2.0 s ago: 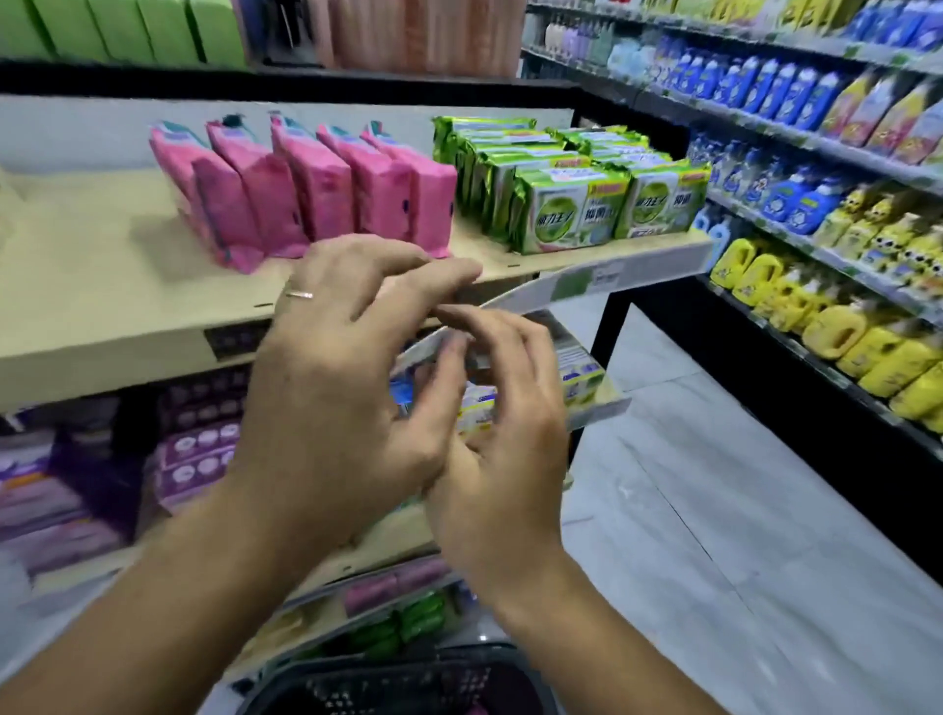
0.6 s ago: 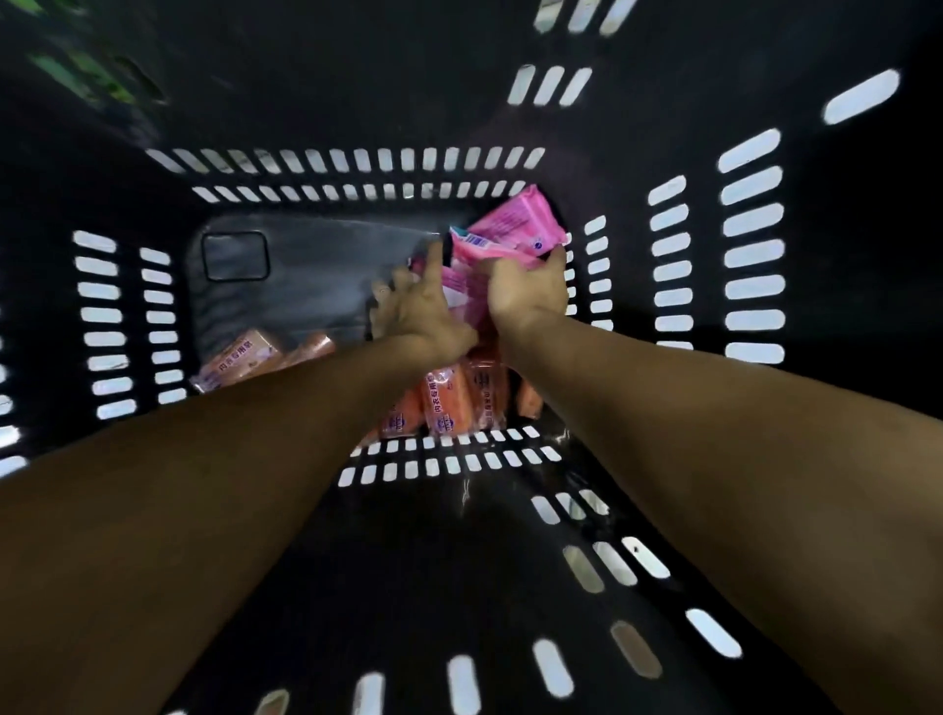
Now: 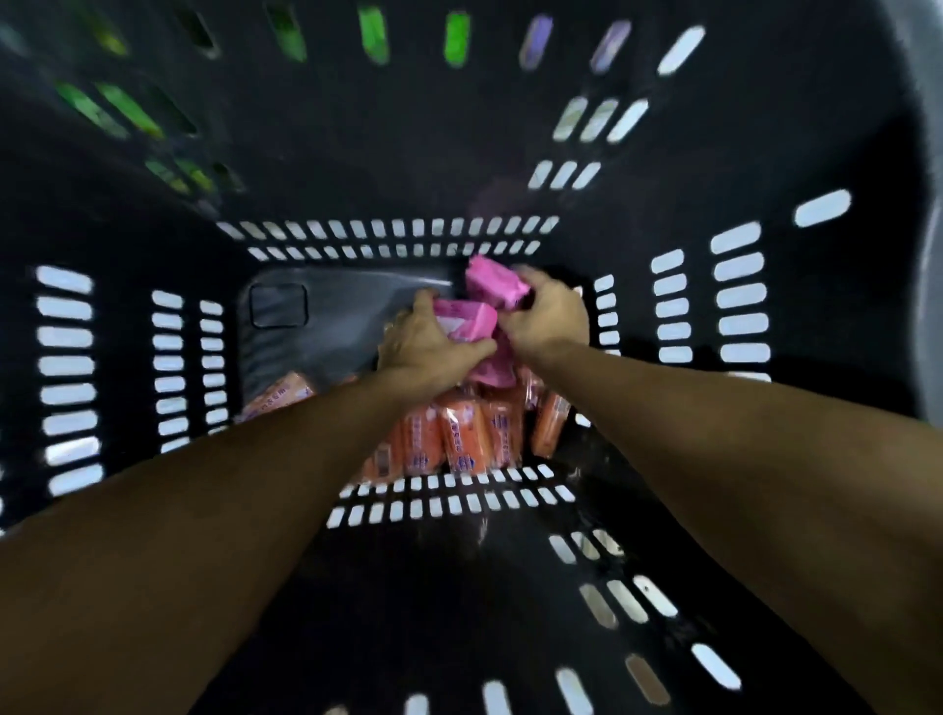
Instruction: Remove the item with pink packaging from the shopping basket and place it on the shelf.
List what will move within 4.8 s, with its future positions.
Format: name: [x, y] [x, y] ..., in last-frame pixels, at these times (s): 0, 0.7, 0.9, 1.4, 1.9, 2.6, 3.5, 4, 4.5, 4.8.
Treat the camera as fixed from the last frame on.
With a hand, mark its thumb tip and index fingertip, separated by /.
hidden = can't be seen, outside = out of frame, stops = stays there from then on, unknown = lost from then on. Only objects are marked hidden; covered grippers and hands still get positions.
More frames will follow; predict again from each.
pink and teal soap pack: [463, 320] [423, 310] [409, 331] hidden hidden hidden hidden hidden hidden hidden
pink and teal soap pack: [497, 282] [468, 289] [499, 281] hidden hidden hidden hidden hidden hidden hidden
pink and teal soap pack: [497, 361] [473, 364] [492, 374] hidden hidden hidden hidden hidden hidden hidden
left hand: [498, 344]/[445, 299] [447, 321]/[426, 312] [418, 310]/[445, 343] unknown
right hand: [501, 308]/[504, 282] [458, 341]/[471, 308] [492, 350]/[506, 302] unknown

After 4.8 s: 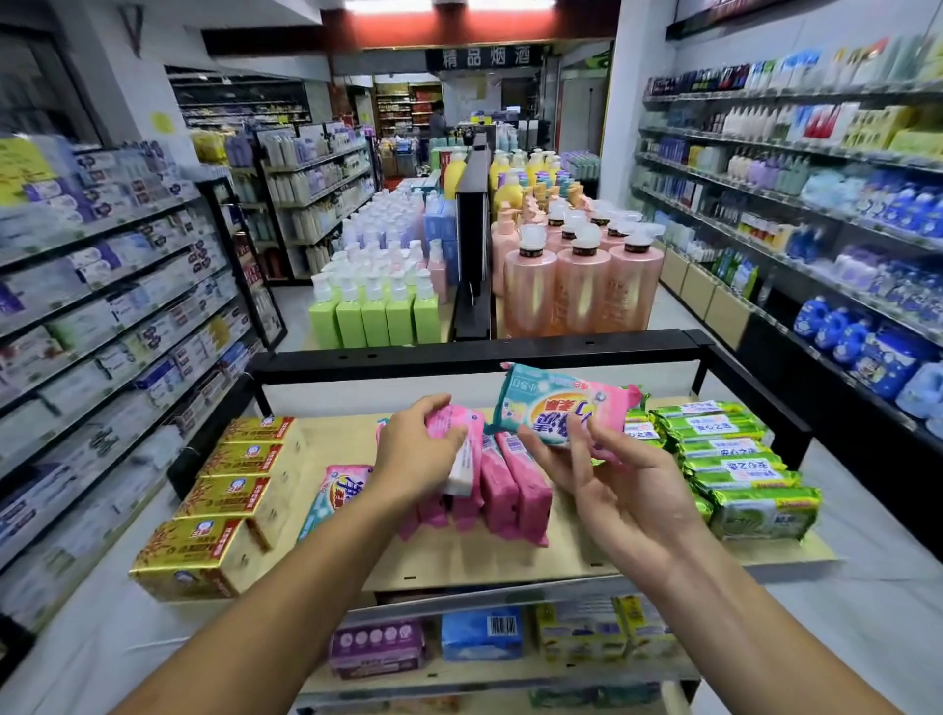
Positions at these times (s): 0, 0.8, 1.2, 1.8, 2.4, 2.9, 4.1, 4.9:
pink and teal soap pack: [458, 450] [464, 448] [467, 447] [455, 445] [487, 412] [475, 357] [523, 420] [521, 419]
pink and teal soap pack: [564, 408] [548, 388] [504, 381] [517, 408] [520, 396] stops
pink and teal soap pack: [526, 486] [526, 486] [526, 486] [526, 486] [526, 486] [526, 486] [526, 486] [512, 511]
left hand: [460, 424]/[446, 394] [527, 416]/[517, 373] [483, 466]/[475, 415] [475, 475]/[469, 420] [433, 373]/[486, 403] [442, 380]/[476, 367] [524, 523]/[535, 474] [490, 537]/[518, 471]
right hand: [576, 418]/[546, 413] [544, 374]/[552, 347] [495, 382]/[491, 355] [523, 415]/[506, 382] [500, 408]/[489, 385] [494, 389]/[502, 358] [531, 425]/[520, 391] [522, 506]/[496, 466]

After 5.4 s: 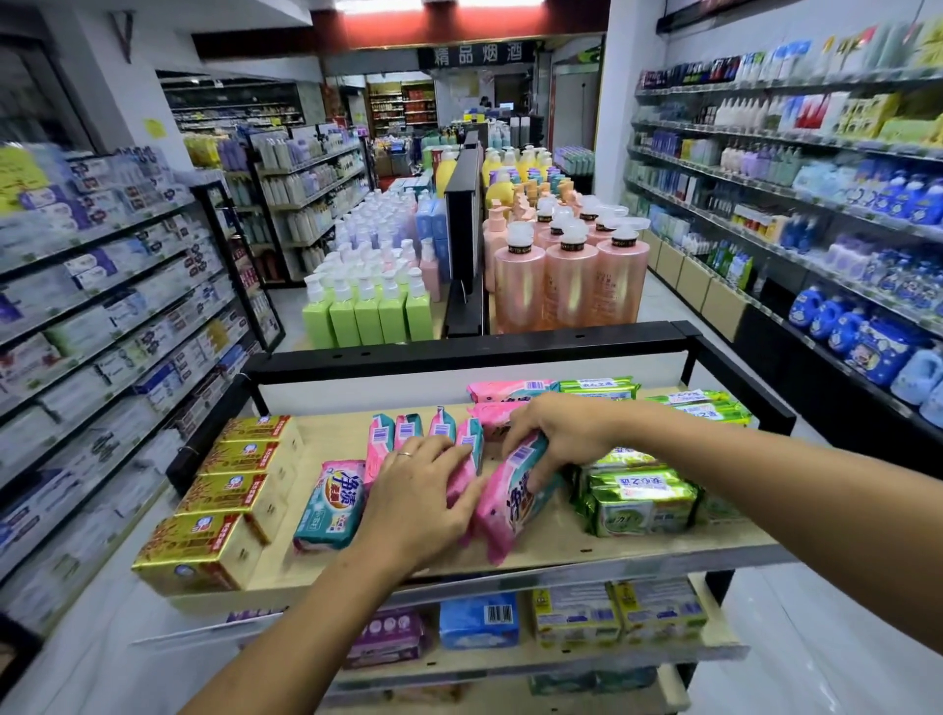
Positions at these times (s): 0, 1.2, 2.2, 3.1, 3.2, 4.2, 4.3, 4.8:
pink and teal soap pack: [514, 494] [534, 481] [510, 475] [511, 466] [514, 465] [516, 458] [515, 458] [496, 436]
pink and teal soap pack: [467, 450] [498, 432] [500, 429] [523, 435] [525, 435] [509, 434] stops
pink and teal soap pack: [441, 429] [441, 429] [441, 429] [441, 429] [441, 429] [441, 429] [441, 429] [438, 478]
pink and teal soap pack: [408, 432] [408, 432] [408, 432] [408, 432] [408, 432] [408, 432] [408, 432] [411, 480]
left hand: [482, 473]/[469, 441] [477, 432]/[484, 397] [505, 444]/[511, 417] [502, 442]/[501, 426] [501, 465]/[496, 426] [498, 461]/[479, 444] [501, 462]/[478, 445] [410, 441]/[410, 432]
right hand: [529, 487]/[505, 459] [550, 481]/[526, 447] [517, 472]/[509, 432] [526, 462]/[531, 434] [525, 462]/[538, 431] [536, 444]/[555, 427] [539, 443]/[555, 429] [467, 464]/[426, 442]

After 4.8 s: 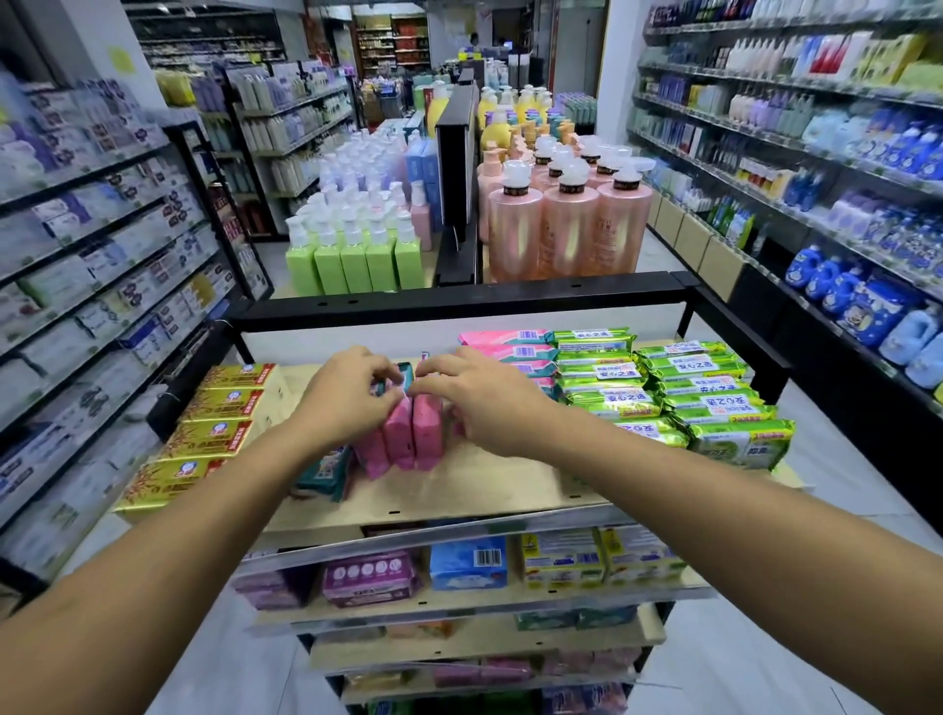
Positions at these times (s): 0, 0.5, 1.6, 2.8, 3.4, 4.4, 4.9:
pink and teal soap pack: [427, 425] [426, 434] [497, 426] [502, 397] [484, 398] stops
pink and teal soap pack: [399, 425] [390, 407] [409, 398] [513, 434] [500, 434] [523, 430] [519, 419]
pink and teal soap pack: [371, 450] [371, 450] [371, 450] [371, 450] [351, 405] [437, 441] [469, 473]
left hand: [399, 388]/[399, 380] [414, 425]/[389, 406] [401, 388]/[384, 374] [486, 434]/[484, 407] [414, 393]/[384, 368] [444, 446]/[409, 404] [462, 456]/[483, 423]
right hand: [457, 411]/[415, 389] [422, 411]/[403, 406] [506, 444]/[521, 391] [548, 396]/[523, 390] [516, 445]/[503, 393] stops

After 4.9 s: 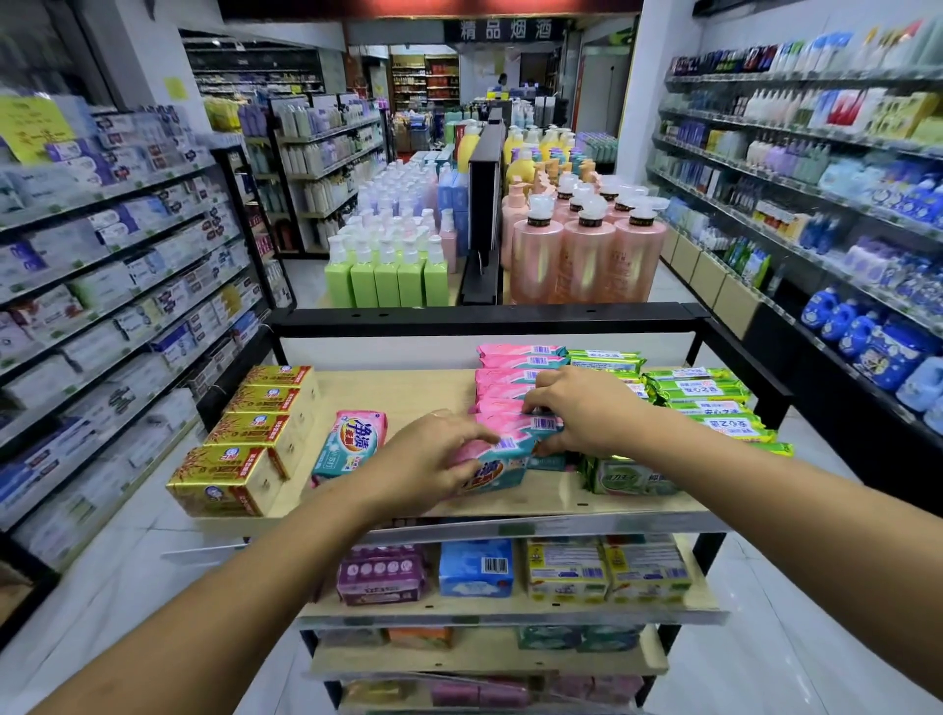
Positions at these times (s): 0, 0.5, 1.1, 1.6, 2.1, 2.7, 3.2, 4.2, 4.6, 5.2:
pink and teal soap pack: [349, 445] [349, 445] [349, 445] [335, 442] [368, 441] [498, 459] [537, 424] [524, 478] [525, 474] [525, 469]
pink and teal soap pack: [533, 427] [525, 426] [511, 423] stops
pink and teal soap pack: [492, 458] [508, 466] [528, 462] [525, 458] [521, 459] [552, 440] [549, 453] stops
left hand: [480, 457]/[500, 428] [492, 473]/[501, 430] [504, 468]/[487, 433] [432, 434]/[421, 420] [376, 472]/[355, 414] [479, 516]/[476, 434] [551, 471]/[519, 386] [507, 485]/[503, 439] [501, 485]/[491, 452] [519, 495]/[500, 425]
right hand: [531, 451]/[520, 404] [547, 435]/[519, 401] [539, 438]/[532, 414] [535, 475]/[525, 403] [534, 475]/[525, 404] [531, 473]/[524, 403] [528, 438]/[518, 367] [542, 491]/[508, 436] [544, 487]/[520, 437] [550, 473]/[521, 431]

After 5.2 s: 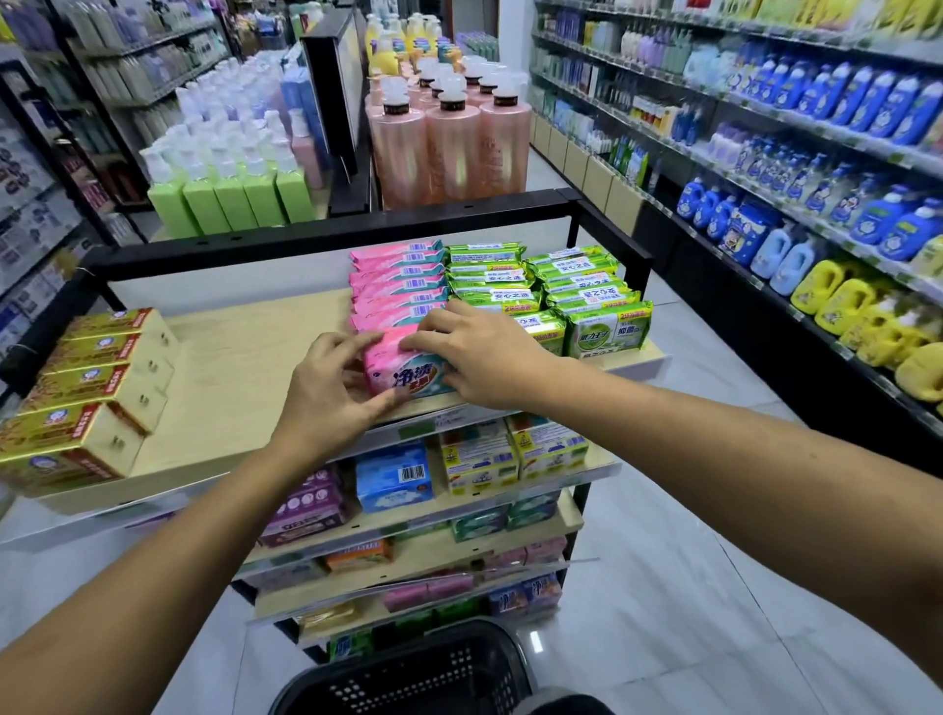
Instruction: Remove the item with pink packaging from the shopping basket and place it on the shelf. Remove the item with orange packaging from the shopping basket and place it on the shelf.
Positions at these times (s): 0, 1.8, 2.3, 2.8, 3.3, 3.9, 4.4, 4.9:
pink and teal soap pack: [408, 366] hidden hidden hidden hidden [470, 350] stops
pair of orange soap bars: hidden outside outside outside outside [249, 580] [194, 373] [217, 327]
bunch of orange soap bars: hidden outside outside outside outside [335, 519] [264, 345] [269, 328]

